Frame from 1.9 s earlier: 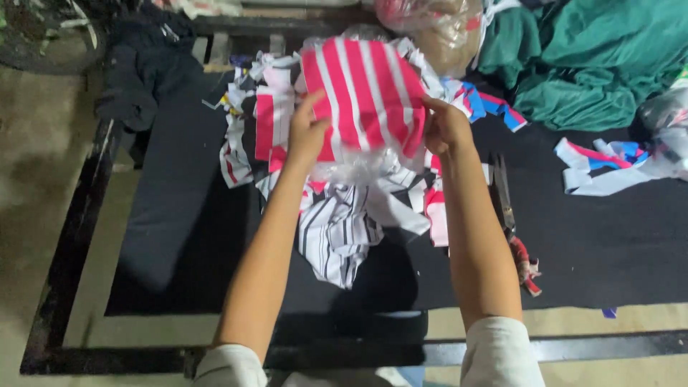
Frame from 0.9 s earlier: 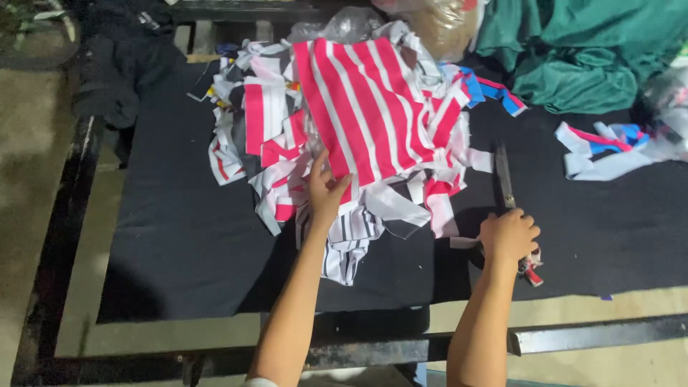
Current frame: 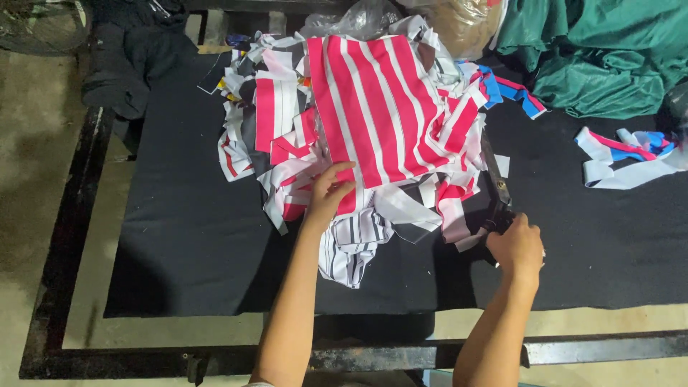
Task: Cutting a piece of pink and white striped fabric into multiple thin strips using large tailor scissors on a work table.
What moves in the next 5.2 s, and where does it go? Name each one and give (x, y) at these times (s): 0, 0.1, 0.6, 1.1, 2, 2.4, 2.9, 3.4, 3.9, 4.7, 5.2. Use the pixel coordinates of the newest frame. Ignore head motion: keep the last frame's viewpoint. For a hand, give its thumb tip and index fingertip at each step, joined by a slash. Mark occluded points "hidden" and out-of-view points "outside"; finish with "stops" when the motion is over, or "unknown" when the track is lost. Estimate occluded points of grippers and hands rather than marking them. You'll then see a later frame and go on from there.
large tailor scissors: (503, 196) (501, 194) (496, 206) (482, 197) (432, 249) (395, 255) (391, 256) (387, 232) (381, 215) stops
left hand: (356, 183)/(354, 161) (355, 177)/(354, 162) (358, 178)/(357, 165) (357, 178)/(358, 167) (361, 176)/(357, 163) (364, 178)/(356, 158) (360, 179)/(354, 157) (361, 185)/(335, 143) (356, 173)/(322, 140) (355, 172)/(321, 143) (356, 172)/(332, 145)
right hand: (501, 238)/(516, 226) (495, 236)/(516, 222) (495, 225)/(513, 209) (472, 204)/(468, 198) (440, 293)/(419, 241) (424, 314)/(387, 263) (408, 308)/(378, 270) (387, 277)/(376, 239) (380, 264)/(374, 216) (373, 257)/(374, 218) (373, 259)/(373, 217)

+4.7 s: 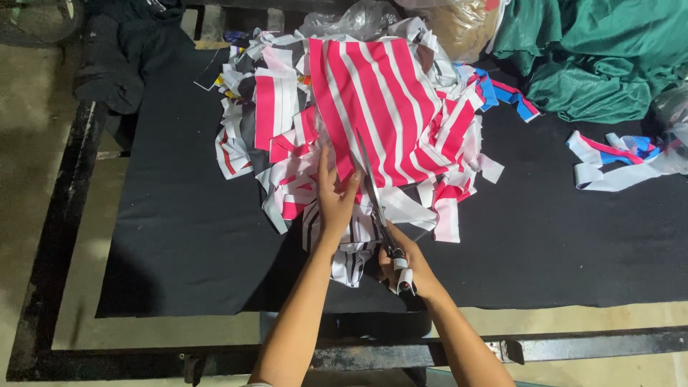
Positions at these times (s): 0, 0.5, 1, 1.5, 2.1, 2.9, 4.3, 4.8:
large tailor scissors: (381, 217) (378, 217) (383, 214) (382, 214) (383, 215) (384, 215) (384, 217) (395, 231)
left hand: (357, 173)/(324, 144) (358, 174)/(334, 146) (359, 176)/(341, 151) (357, 174)/(338, 150) (357, 174)/(339, 148) (358, 174)/(342, 150) stops
right hand: (375, 259)/(375, 220) (375, 262)/(374, 219) (378, 257)/(375, 219) (380, 253)/(374, 221) (380, 255)/(375, 225) (379, 254)/(377, 225) (378, 253)/(376, 224) (403, 270)/(387, 244)

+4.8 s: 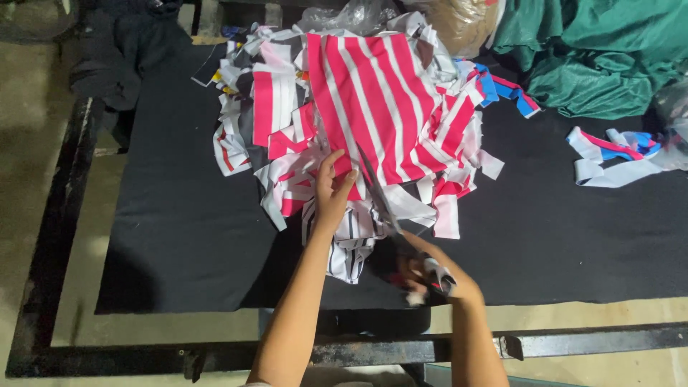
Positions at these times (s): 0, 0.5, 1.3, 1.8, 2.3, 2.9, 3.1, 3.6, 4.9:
pink and white striped fabric piece: (372, 108) (373, 111) (372, 109) (375, 111) (378, 193) (412, 55) (384, 128) (375, 130) (376, 135)
large tailor scissors: (393, 226) (521, 209) (530, 245) (530, 245) (530, 245) (530, 245) (530, 245) (530, 245) (517, 216)
left hand: (355, 171)/(343, 150) (353, 171)/(343, 155) (358, 208)/(349, 159) (316, 170)/(320, 160) (325, 209)/(334, 177) (291, 67)/(300, 64) (332, 217)/(341, 197) (364, 188)/(348, 190) (367, 189)/(353, 188)
right hand: (402, 266)/(386, 240) (482, 230)/(518, 218) (464, 199)/(478, 187) (459, 164)/(458, 157) (473, 203)/(462, 189) (532, 93)/(524, 67) (475, 171)/(471, 155) (427, 200)/(434, 183) (481, 220)/(506, 224)

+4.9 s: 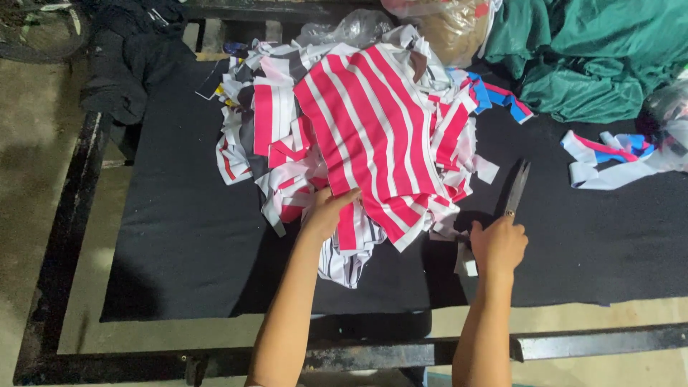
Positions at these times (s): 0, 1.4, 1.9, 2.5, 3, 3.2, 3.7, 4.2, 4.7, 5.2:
large tailor scissors: (509, 215) (493, 201) (513, 180) (399, 248) (389, 267) (386, 265) (377, 252) (378, 245) stops
left hand: (361, 191)/(348, 191) (345, 172)/(333, 175) (336, 175)/(336, 175) (338, 174)/(335, 174) (341, 176)/(341, 169) (340, 176)/(339, 171) (337, 181)/(339, 170) (343, 187)/(343, 181) (346, 189)/(355, 193) (348, 188)/(347, 178)
right hand: (477, 222)/(502, 225) (473, 223)/(482, 226) (481, 203)/(494, 192) (435, 298)/(394, 264) (410, 323)/(394, 294) (408, 319)/(396, 284) (389, 299)/(380, 271) (388, 285)/(380, 268) (385, 274)/(379, 260) (376, 272)/(376, 255)

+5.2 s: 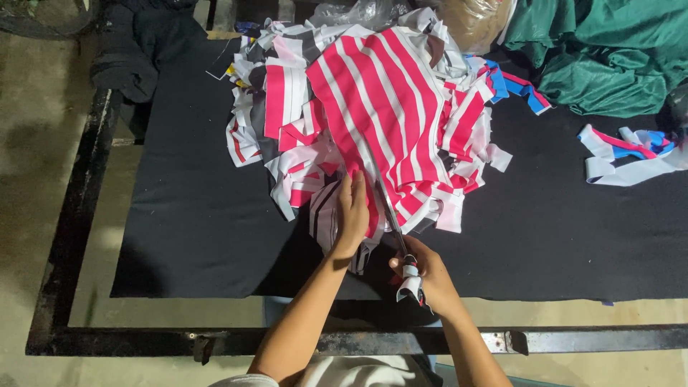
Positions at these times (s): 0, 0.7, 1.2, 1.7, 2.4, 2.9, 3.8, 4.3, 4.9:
left hand: (361, 175)/(359, 165) (365, 180)/(371, 191) (369, 180)/(369, 175) (369, 181)/(371, 177) (368, 182)/(369, 179) (369, 183)/(370, 179) (370, 182)/(371, 183) (376, 185)/(379, 189) (372, 183)/(373, 183)
right hand: (386, 260)/(386, 244) (393, 268)/(390, 245) (398, 261)/(388, 250) (397, 262)/(388, 248) (394, 263)/(389, 251) (394, 264)/(391, 252) (395, 264)/(395, 259) (395, 265)/(395, 258) (398, 274)/(397, 256)

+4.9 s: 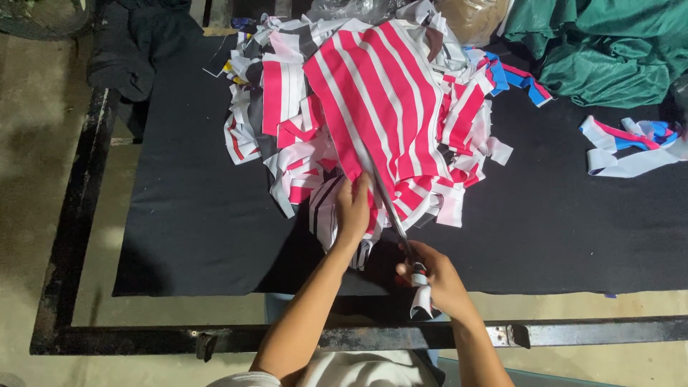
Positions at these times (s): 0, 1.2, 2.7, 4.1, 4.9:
pink and white striped fabric piece: (375, 114) (378, 122) (401, 87) (402, 116) (396, 116)
large tailor scissors: (399, 230) (535, 192) (535, 192) (535, 192) (510, 165)
left hand: (370, 179)/(371, 179) (363, 175)/(354, 169) (359, 146)/(351, 150) (368, 152)/(358, 165) (361, 154)/(362, 163)
right hand: (398, 270)/(397, 251) (452, 198)/(457, 176) (473, 168)/(471, 162) (473, 191)/(484, 180) (487, 184)/(503, 180)

